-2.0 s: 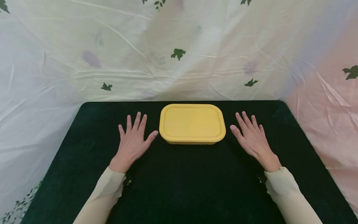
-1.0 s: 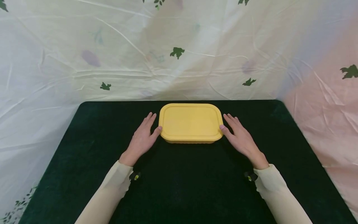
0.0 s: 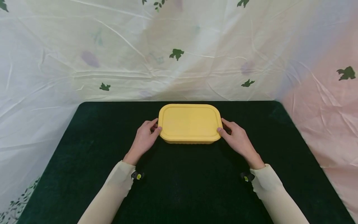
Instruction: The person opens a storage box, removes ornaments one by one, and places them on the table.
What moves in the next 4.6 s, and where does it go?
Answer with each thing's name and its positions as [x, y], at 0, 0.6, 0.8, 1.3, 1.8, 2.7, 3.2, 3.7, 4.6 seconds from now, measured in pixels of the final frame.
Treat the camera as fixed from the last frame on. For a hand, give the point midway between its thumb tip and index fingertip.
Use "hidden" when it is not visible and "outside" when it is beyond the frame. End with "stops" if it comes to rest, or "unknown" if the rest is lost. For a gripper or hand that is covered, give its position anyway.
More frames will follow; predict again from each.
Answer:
yellow plastic lid: [190, 123] [190, 122] [190, 123] [190, 123] [191, 120] [189, 120] [183, 121] [171, 122] [148, 126]
left hand: [160, 122] [161, 122] [161, 123] [161, 123] [159, 121] [155, 121] [149, 123] [136, 124] [112, 128]
right hand: [220, 123] [221, 123] [221, 123] [221, 123] [223, 120] [223, 122] [218, 123] [207, 122] [183, 127]

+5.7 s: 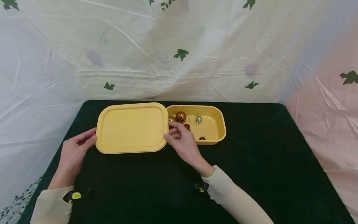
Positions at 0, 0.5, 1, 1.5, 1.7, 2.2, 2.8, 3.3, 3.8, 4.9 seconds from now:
yellow plastic lid: [133, 128] [124, 132] [120, 135] [115, 139] [116, 140] [118, 143] stops
left hand: [98, 131] [92, 135] [88, 137] [83, 140] [84, 142] [86, 144] [87, 144] [88, 145] [90, 142] [143, 124]
right hand: [166, 129] [157, 133] [151, 138] [147, 142] [147, 142] [150, 145] [150, 145] [150, 144] [149, 146] [174, 141]

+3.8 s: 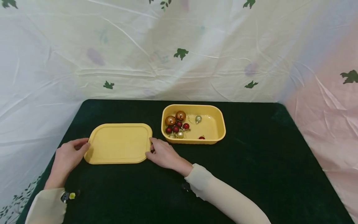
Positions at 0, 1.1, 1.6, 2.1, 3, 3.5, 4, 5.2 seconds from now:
small smooth gold ornament: [180, 134] [180, 134] [180, 134] [180, 134] [180, 134] [180, 133] [185, 127] [234, 131]
left hand: [89, 142] [142, 124] [161, 124] [166, 126] stops
right hand: [149, 146] [173, 141] [184, 132] [182, 129] [179, 133] [178, 133] [185, 127] [235, 131]

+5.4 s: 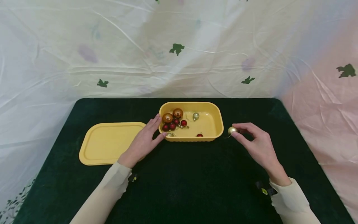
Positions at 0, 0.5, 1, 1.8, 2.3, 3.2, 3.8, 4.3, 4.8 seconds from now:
small smooth gold ornament: [232, 131] [231, 134] [232, 136] [231, 140] stops
right hand: [233, 130] [232, 132] [231, 135] [229, 139] [234, 133] [208, 116] [196, 113] [194, 112] [195, 115]

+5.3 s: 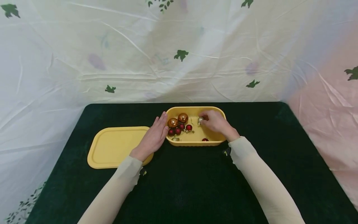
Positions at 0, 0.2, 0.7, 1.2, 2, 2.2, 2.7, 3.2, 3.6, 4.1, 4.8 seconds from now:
small glittery gold ornament: [201, 120] [202, 118] [211, 117] [226, 121] [246, 133] [248, 136] [249, 142] stops
right hand: [200, 119] [202, 117] [211, 117] [226, 120] [247, 132] [249, 135] [250, 141] [249, 142] [249, 142] [249, 135] [215, 127]

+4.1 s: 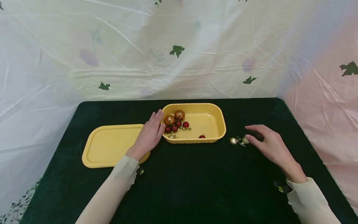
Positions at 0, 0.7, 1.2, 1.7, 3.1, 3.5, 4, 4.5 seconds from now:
small red ornament: [202, 137] [202, 137] [202, 137] [202, 137] [206, 127] [216, 124] [232, 125] [246, 129]
right hand: [246, 132] [212, 125] [204, 128] [201, 134] [207, 127] [216, 124] [234, 124] [248, 129]

